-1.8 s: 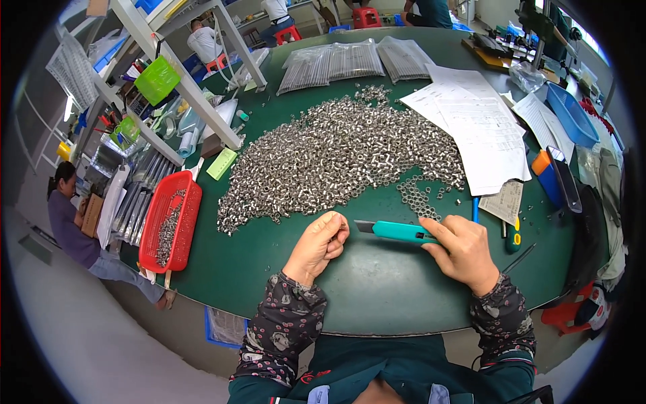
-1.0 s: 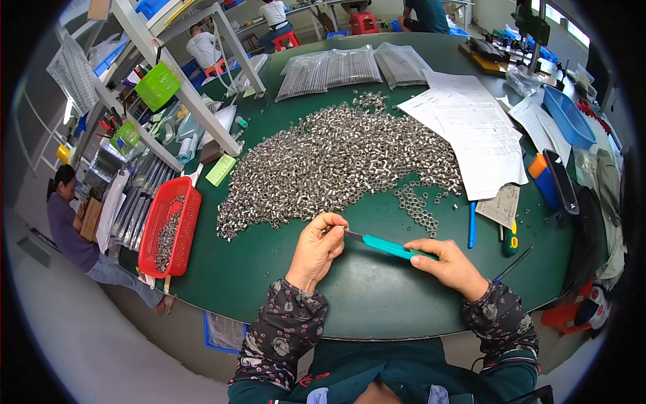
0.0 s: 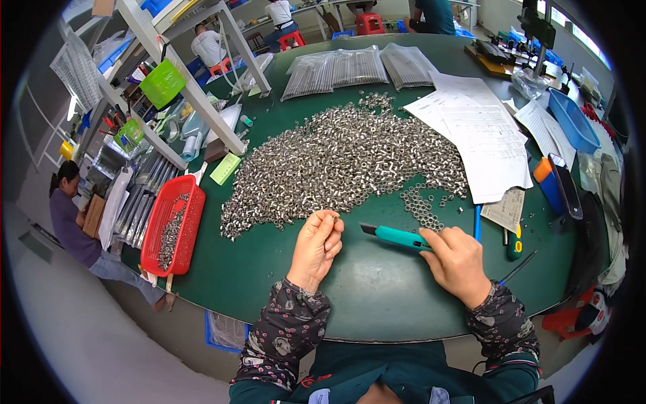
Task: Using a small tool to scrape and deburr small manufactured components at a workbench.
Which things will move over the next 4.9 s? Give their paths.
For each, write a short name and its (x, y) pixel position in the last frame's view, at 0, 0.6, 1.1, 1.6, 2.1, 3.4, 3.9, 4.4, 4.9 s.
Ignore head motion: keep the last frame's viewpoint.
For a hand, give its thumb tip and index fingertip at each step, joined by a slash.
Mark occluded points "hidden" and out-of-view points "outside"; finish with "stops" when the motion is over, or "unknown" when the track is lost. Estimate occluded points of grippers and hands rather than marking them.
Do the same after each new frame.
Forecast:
teal utility knife: (402, 237) (399, 245) (395, 250) (404, 234) (398, 242) (407, 233) (405, 235) (397, 247) (394, 246)
small metal ring: (335, 217) (343, 221) (349, 229) (344, 224) (345, 221) (346, 221) (345, 221) (349, 226) (349, 227)
left hand: (329, 216)/(335, 215) (338, 222)/(343, 218) (342, 224)/(349, 223) (336, 218)/(345, 225) (338, 219)/(347, 215) (343, 221)/(346, 218) (343, 222)/(346, 217) (346, 224)/(346, 220) (346, 226)/(347, 224)
right hand: (427, 255)/(427, 232) (419, 262)/(420, 241) (415, 268)/(414, 250) (424, 256)/(427, 234) (417, 261)/(420, 241) (424, 253)/(427, 233) (423, 254)/(425, 234) (417, 263)/(416, 246) (418, 261)/(422, 244)

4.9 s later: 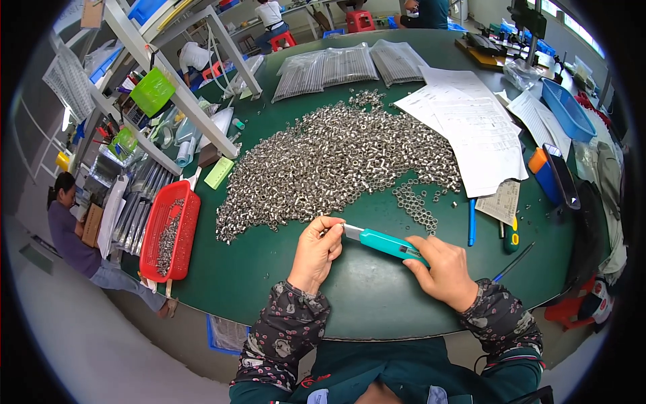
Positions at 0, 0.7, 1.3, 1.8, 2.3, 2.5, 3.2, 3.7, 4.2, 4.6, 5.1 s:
teal utility knife: (388, 243) (396, 235) (391, 246) (438, 189) (439, 188) (433, 190) (391, 241) stops
small metal ring: (342, 226) (338, 220) (345, 226) (348, 244) hidden hidden hidden hidden hidden hidden hidden
left hand: (339, 226)/(341, 223) (333, 221)/(337, 215) (341, 227)/(342, 219) (356, 223)/(360, 226) (431, 237)/(416, 232) (429, 232)/(414, 231) (333, 219)/(340, 216) (339, 225)/(344, 221) (337, 225)/(344, 224) stops
right hand: (413, 258)/(416, 241) (415, 253)/(418, 233) (410, 261)/(410, 245) (446, 218)/(449, 202) (447, 215)/(450, 199) (443, 218)/(447, 201) (409, 258)/(410, 241) (410, 259)/(407, 247) (410, 258)/(407, 242) (411, 256)/(408, 240) (412, 255)/(412, 235)

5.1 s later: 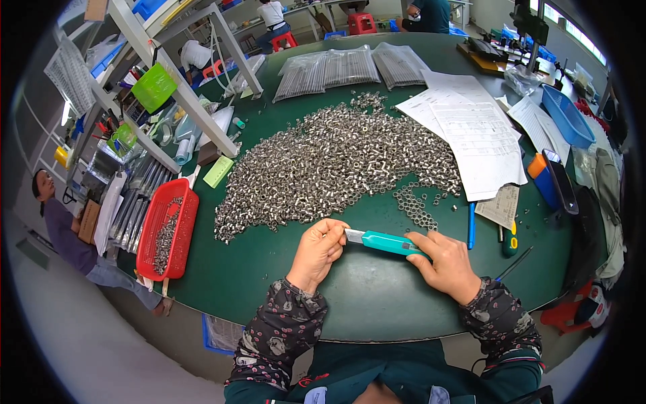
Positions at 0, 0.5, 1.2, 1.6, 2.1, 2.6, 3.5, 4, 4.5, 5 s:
teal utility knife: (390, 242) (391, 244) (388, 249) (386, 246) (387, 245) (388, 243) (404, 223) (369, 169) hidden (184, 190)
small metal ring: (344, 230) (342, 226) (343, 230) (342, 231) (342, 231) (343, 229) (339, 218) (354, 212) (348, 212) (341, 213)
left hand: (338, 225)/(346, 228) (333, 222)/(342, 223) (336, 224)/(344, 226) (336, 223)/(344, 229) (336, 222)/(343, 230) (337, 222)/(344, 231) (335, 219)/(341, 222) (355, 213)/(359, 217) (411, 236)/(412, 237) (330, 219)/(331, 218)
right hand: (412, 257)/(412, 238) (412, 260)/(412, 241) (409, 263)/(406, 248) (408, 262)/(407, 245) (410, 261)/(409, 241) (411, 259)/(411, 238) (425, 242)/(423, 224) (416, 222)/(399, 165) (72, 372)/(67, 363) (229, 233)/(212, 191)

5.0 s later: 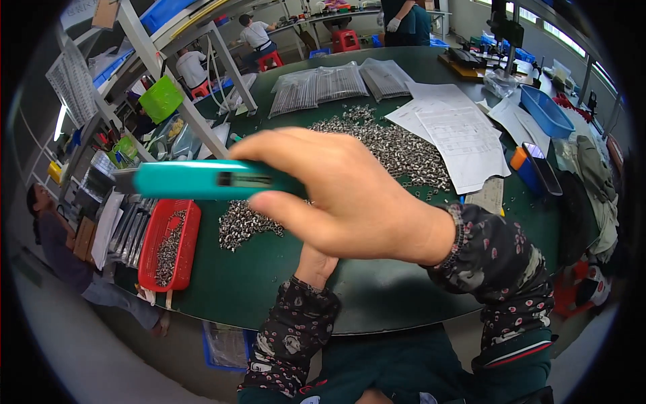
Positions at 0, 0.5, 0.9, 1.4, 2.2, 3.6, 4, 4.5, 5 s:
teal utility knife: (217, 180) (389, 235) (389, 241) (389, 242) (389, 239) (394, 239) (392, 243) (403, 224) (395, 238)
small metal ring: (347, 215) (340, 216) (345, 224) (345, 229) (345, 228) (338, 222) (347, 227) (340, 222) (336, 222)
right hand: (265, 223)/(247, 181) (409, 249)/(406, 238) (410, 254)/(406, 246) (409, 253)/(405, 241) (411, 252)/(409, 234) (417, 254)/(414, 234) (413, 257)/(408, 239) (421, 244)/(421, 223) (418, 251)/(417, 232)

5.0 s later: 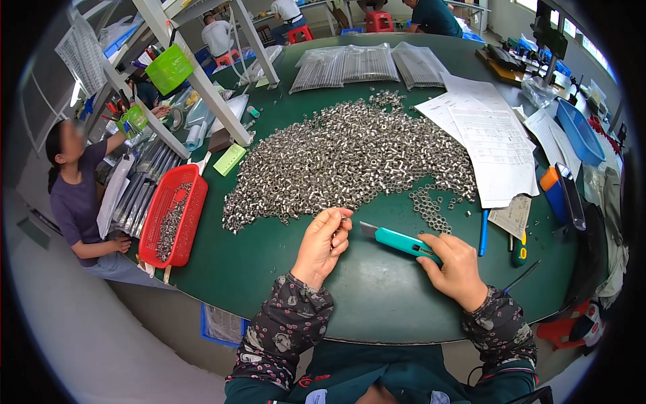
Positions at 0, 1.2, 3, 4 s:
small metal ring: (343, 216) (348, 216) (346, 218) (357, 222)
left hand: (336, 212)/(348, 214) (342, 217)/(348, 210) (340, 216)/(348, 212) (353, 222)/(357, 216)

